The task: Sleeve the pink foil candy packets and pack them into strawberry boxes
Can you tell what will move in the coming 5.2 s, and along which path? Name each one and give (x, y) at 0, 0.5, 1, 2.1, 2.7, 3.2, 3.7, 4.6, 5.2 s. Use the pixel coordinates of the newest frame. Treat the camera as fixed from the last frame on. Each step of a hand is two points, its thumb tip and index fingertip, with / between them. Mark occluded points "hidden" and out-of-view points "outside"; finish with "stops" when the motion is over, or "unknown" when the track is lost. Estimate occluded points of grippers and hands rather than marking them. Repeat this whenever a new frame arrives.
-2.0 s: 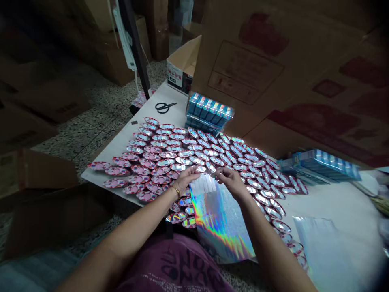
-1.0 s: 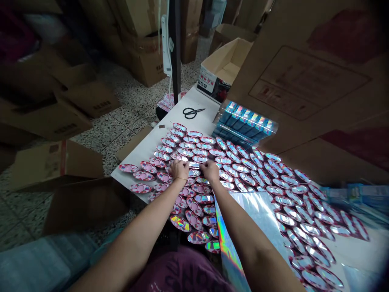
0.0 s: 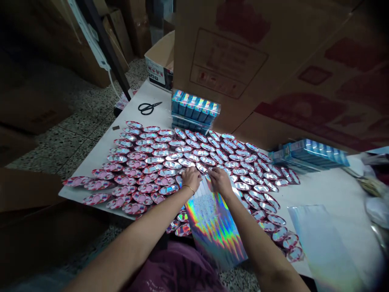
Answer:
holographic sticker strip: hidden hidden (203, 173) (138, 158) hidden hidden hidden hidden hidden
holographic sticker strip: hidden hidden hidden hidden hidden hidden hidden (218, 184) (163, 175)
left hand: (202, 180)/(201, 179) (202, 178)/(200, 179) (196, 180)/(199, 175) (130, 155)/(128, 155) (198, 181)/(195, 176) (202, 178)/(200, 178) (203, 178)/(201, 179) (205, 173)/(205, 172) (158, 180)/(159, 181)
right hand: (211, 175)/(207, 172) (212, 182)/(210, 182) (212, 172)/(212, 176) (146, 157)/(147, 158) (224, 175)/(220, 171) (214, 179)/(211, 176) (214, 176)/(213, 177) (225, 184)/(224, 185) (169, 176)/(171, 179)

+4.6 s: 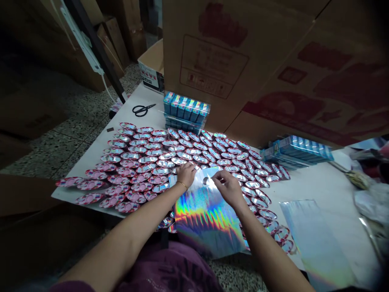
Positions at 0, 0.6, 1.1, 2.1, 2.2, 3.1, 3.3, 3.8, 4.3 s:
holographic sticker sheet: (207, 211) (205, 209) (205, 209) (203, 213) (200, 216) (210, 212) stops
holographic sticker strip: (207, 179) (155, 173) (129, 165) hidden hidden hidden hidden hidden hidden
holographic sticker strip: hidden hidden hidden hidden hidden (210, 185) (193, 188) (160, 192) (157, 181)
left hand: (196, 170)/(197, 170) (149, 178)/(151, 180) (123, 163)/(124, 166) (169, 176)/(169, 169) (190, 180)/(189, 171) (194, 175)/(196, 173) (182, 200)/(182, 187) (156, 194)/(156, 194) (149, 178)/(151, 180)
right hand: (214, 178)/(212, 180) (160, 173)/(162, 176) (135, 163)/(136, 167) (189, 176)/(185, 172) (208, 176)/(203, 172) (216, 185)/(216, 186) (198, 185)/(196, 188) (168, 191)/(169, 192) (165, 179)/(166, 181)

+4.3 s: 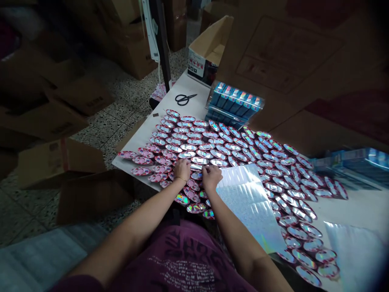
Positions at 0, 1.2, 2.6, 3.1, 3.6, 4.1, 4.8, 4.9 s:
holographic sticker sheet: (246, 205) (246, 207) (209, 182) (223, 186) (239, 191) (241, 203) stops
holographic sticker strip: hidden hidden hidden hidden hidden (231, 196) (188, 192) (189, 192)
left hand: (190, 163)/(190, 165) (238, 168)/(237, 169) (253, 167)/(252, 166) unknown
right hand: (205, 167)/(204, 169) (251, 173)/(248, 170) unknown

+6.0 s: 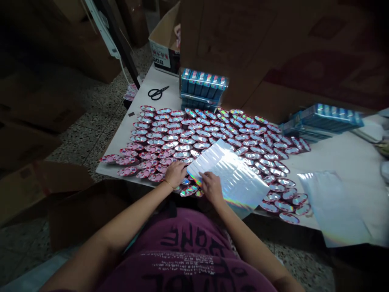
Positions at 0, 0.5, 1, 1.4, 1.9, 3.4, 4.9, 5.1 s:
holographic sticker sheet: (228, 176) (223, 182) (228, 180) (229, 175) (229, 175) (229, 175) (226, 164) (236, 176)
holographic sticker strip: hidden hidden (222, 141) (232, 148) (188, 174) (179, 170) hidden hidden
left hand: (186, 167)/(188, 164) (215, 147)/(213, 146) (217, 145)/(215, 146) (218, 152)/(218, 147) (182, 171)/(181, 173) (169, 172)/(174, 167) (219, 145)/(217, 145) (217, 144)/(217, 142)
right hand: (203, 179)/(198, 174) (232, 148)/(226, 145) (227, 146)/(223, 145) (241, 146)/(240, 149) (196, 172)/(196, 175) (186, 179)/(183, 171) unknown

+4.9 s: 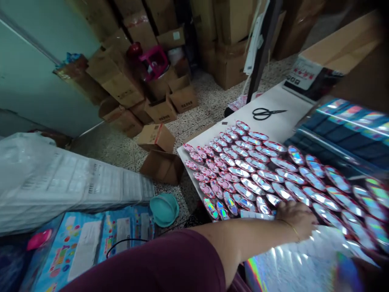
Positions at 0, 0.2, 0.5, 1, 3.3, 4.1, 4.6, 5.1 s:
holographic sticker sheet: (307, 264) outside outside outside (310, 255) (304, 255) (294, 284) outside
holographic sticker strip: hidden hidden (302, 247) (214, 201) hidden hidden hidden hidden
left hand: (317, 228)/(313, 225) (313, 226)/(315, 223) (282, 249)/(288, 237) (208, 196)/(207, 198) (249, 209)/(245, 208) (241, 231)/(248, 195) (251, 246)/(258, 243) outside

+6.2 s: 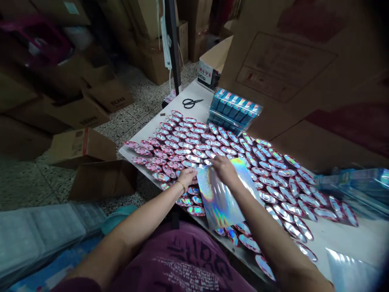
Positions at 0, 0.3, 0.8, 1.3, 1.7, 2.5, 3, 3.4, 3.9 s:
holographic sticker sheet: (228, 191) (230, 194) (223, 193) (223, 193) (223, 193) (224, 194) (222, 195) (217, 194) (210, 190)
holographic sticker strip: hidden hidden (190, 174) (168, 172) (168, 172) hidden hidden hidden hidden
holographic sticker strip: hidden hidden hidden hidden hidden hidden hidden (203, 179) (175, 172)
left hand: (201, 170)/(198, 174) (199, 171)/(197, 174) (182, 169)/(185, 170) (164, 169)/(164, 171) (165, 167)/(165, 168) (194, 170)/(193, 172) (194, 170)/(193, 171) (193, 168)/(194, 171) (169, 169)/(170, 170)
right hand: (215, 164)/(211, 160) (199, 174)/(195, 171) (196, 175)/(196, 178) (173, 175)/(173, 178) (173, 174)/(173, 177) (198, 173)/(195, 170) (198, 176)/(195, 171) (206, 177)/(206, 180) (181, 169)/(183, 174)

